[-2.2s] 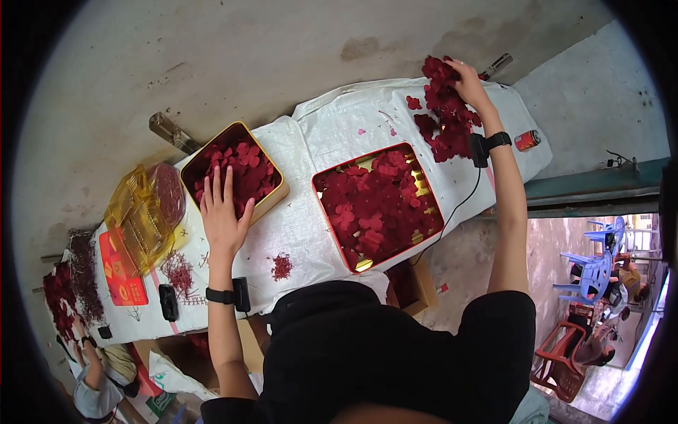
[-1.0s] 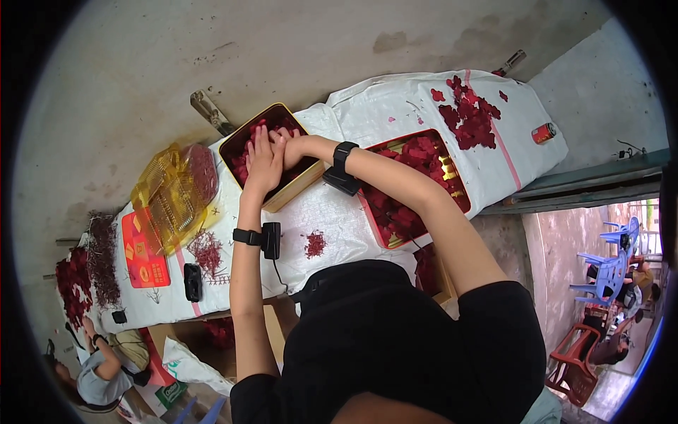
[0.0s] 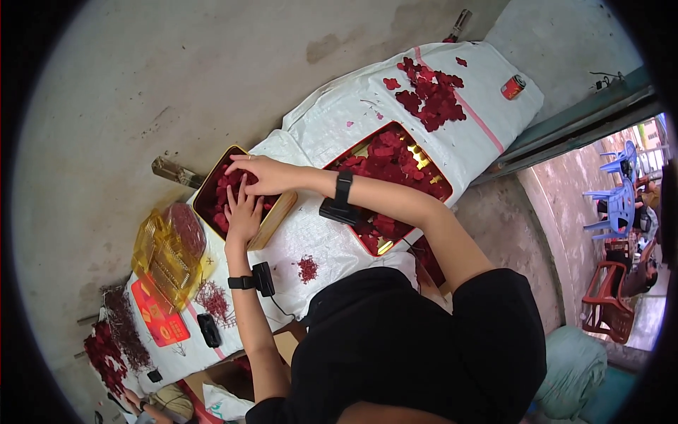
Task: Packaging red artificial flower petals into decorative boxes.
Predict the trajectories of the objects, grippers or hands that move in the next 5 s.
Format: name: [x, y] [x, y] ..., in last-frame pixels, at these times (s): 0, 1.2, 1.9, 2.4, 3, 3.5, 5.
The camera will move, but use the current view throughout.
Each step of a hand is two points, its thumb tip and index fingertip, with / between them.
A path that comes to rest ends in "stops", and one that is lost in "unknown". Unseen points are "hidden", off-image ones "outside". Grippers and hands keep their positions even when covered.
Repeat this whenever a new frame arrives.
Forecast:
handful of red petals: hidden hidden [444, 96] [459, 73] [404, 77] [387, 96] [385, 100]
left hand: [262, 199]/[256, 185] [249, 218]/[244, 202] unknown

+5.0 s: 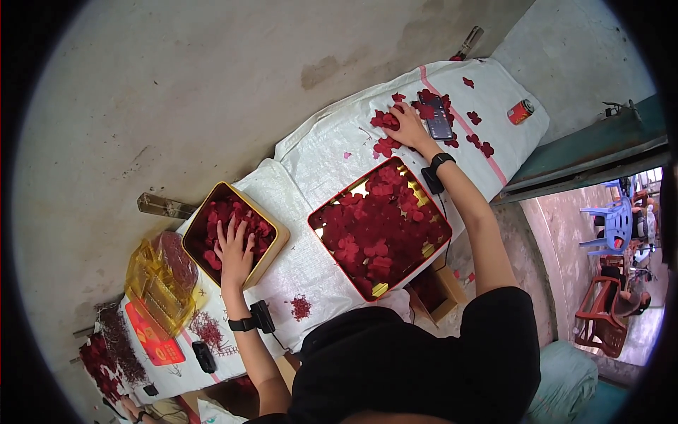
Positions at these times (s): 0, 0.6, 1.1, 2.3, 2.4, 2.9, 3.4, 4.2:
handful of red petals: [386, 120] [383, 121] [343, 105] hidden hidden hidden hidden hidden
left hand: [250, 238]/[244, 222] [252, 238]/[245, 222] [252, 228]/[242, 208] [228, 210]/[206, 196] [237, 210]/[215, 193] [244, 227]/[236, 204] unknown
right hand: [383, 129]/[388, 110] [386, 132]/[387, 113] [350, 115]/[347, 97] [248, 242]/[218, 207] [253, 237]/[220, 202] [364, 116]/[364, 97] [440, 131]/[454, 114] [424, 120]/[450, 114]

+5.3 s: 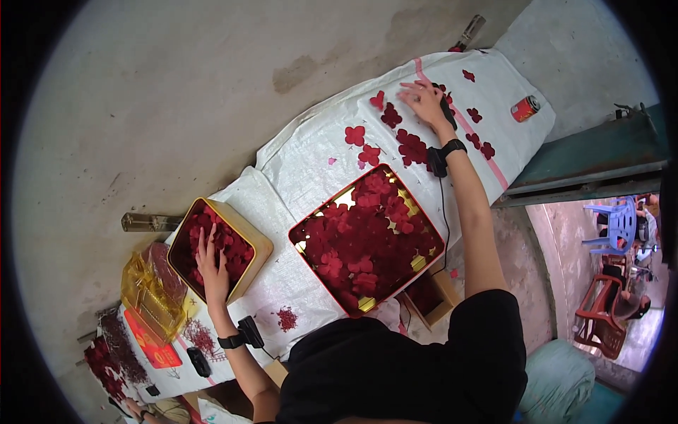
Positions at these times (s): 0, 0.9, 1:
black smartphone: [445, 108] [494, 118] [494, 116]
right hand: [401, 104]/[400, 91] [482, 120]/[498, 125] [483, 121]/[500, 126]

